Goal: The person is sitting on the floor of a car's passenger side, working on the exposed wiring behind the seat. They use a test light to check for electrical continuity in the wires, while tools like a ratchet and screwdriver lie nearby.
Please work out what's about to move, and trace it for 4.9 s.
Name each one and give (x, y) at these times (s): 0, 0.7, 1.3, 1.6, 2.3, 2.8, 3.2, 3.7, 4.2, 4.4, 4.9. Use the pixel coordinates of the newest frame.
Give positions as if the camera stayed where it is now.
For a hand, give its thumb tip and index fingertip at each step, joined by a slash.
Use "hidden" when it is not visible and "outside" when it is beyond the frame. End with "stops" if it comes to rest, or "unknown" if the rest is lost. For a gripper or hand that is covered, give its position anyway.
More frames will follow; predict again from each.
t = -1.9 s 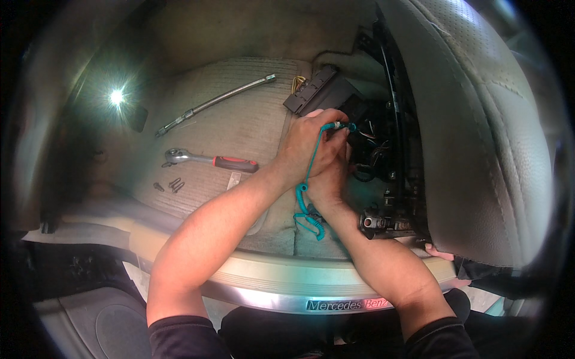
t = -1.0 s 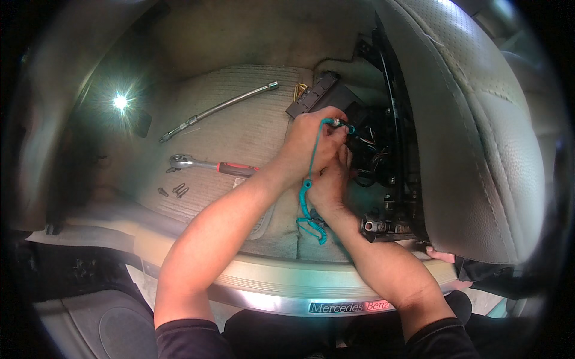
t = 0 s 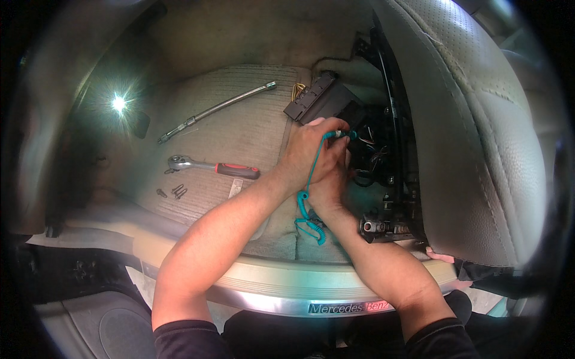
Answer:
left hand: (343, 141)/(343, 127) (343, 150)/(347, 136) (345, 148)/(349, 133) (346, 149)/(350, 134) (347, 149)/(351, 134) (346, 150)/(351, 136) (348, 152)/(352, 136) (343, 150)/(349, 133) (343, 149)/(347, 133) (344, 146)/(347, 132) (342, 142)/(344, 131)

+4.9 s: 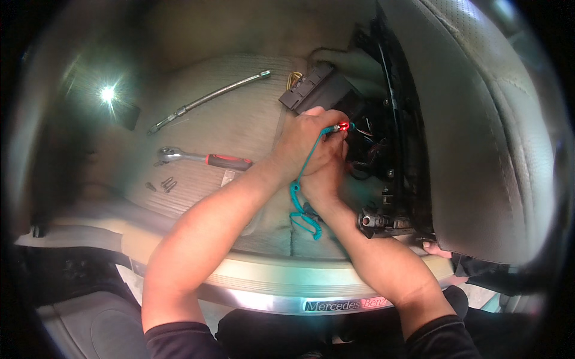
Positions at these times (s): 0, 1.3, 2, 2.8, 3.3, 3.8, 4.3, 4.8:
left hand: (339, 133)/(342, 121) (342, 145)/(348, 126) stops

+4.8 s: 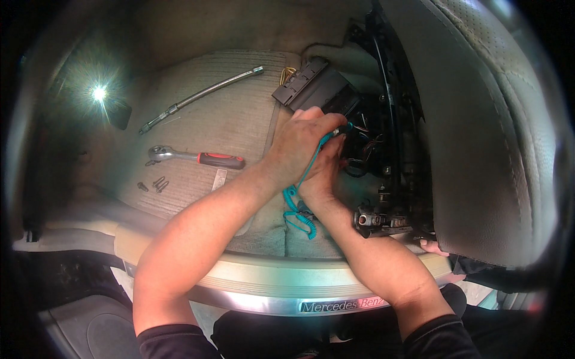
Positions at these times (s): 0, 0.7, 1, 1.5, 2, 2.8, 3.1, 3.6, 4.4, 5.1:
teal test light with coiled lead: (343, 128) (342, 129) (342, 129) (342, 129) (342, 128) (321, 113) (328, 121) (315, 108) (343, 129) (335, 123)
left hand: (335, 140)/(340, 121) (335, 140)/(341, 123) (335, 140)/(340, 123) (337, 141)/(341, 125) (338, 139)/(342, 122) (333, 123)/(333, 110) (344, 128)/(341, 119) (322, 112)/(311, 101) (344, 138)/(341, 120) (338, 130)/(332, 116)
right hand: (293, 143)/(315, 130) (294, 145)/(317, 131) (295, 146)/(320, 132) (294, 150)/(318, 132) (299, 150)/(321, 134) (312, 131)/(325, 122) (315, 130)/(324, 123) (291, 132)/(307, 116) (294, 146)/(321, 124) (290, 149)/(324, 122)

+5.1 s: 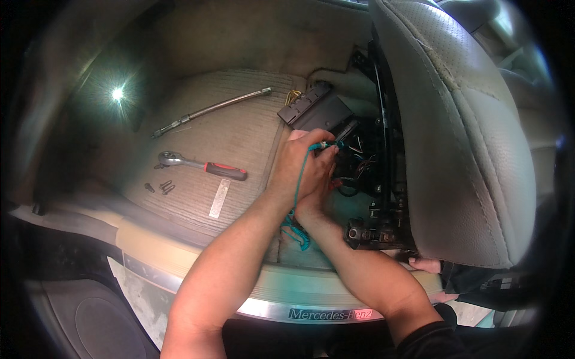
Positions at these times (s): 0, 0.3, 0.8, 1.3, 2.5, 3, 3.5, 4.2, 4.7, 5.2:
teal test light with coiled lead: (332, 144) (335, 146) (324, 136) stops
left hand: (334, 150)/(330, 137) (337, 152)/(332, 140) (331, 139)/(325, 132) stops

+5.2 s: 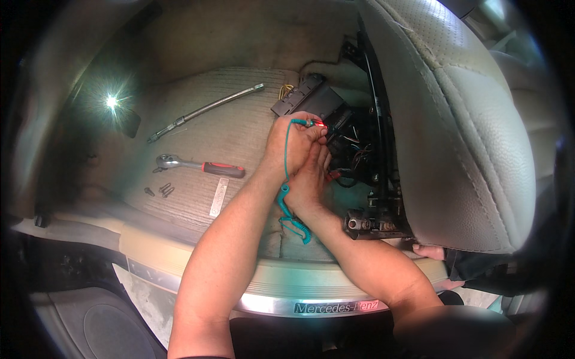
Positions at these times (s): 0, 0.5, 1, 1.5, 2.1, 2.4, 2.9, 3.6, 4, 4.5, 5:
teal test light with coiled lead: (320, 125) (322, 126) (322, 125) (321, 125) (322, 124) (322, 124) (322, 123) (282, 117) (173, 143) (210, 126) (210, 126)
left hand: (323, 130)/(321, 124) (323, 131)/(321, 124) (324, 131)/(321, 125) (324, 131)/(320, 125) (324, 131)/(321, 126) (323, 131)/(320, 125) (324, 130)/(320, 124) (240, 85)/(253, 86) (220, 116)/(214, 102) (344, 150)/(345, 148) (348, 138)/(354, 133)
right hand: (284, 165)/(315, 136) (282, 164)/(315, 135) (285, 165)/(310, 135) (284, 166)/(310, 136) (284, 167)/(311, 136) (285, 168)/(308, 136) (282, 167)/(306, 137) (292, 165)/(315, 130) (292, 163)/(314, 129) (289, 194)/(298, 167) (288, 189)/(298, 166)

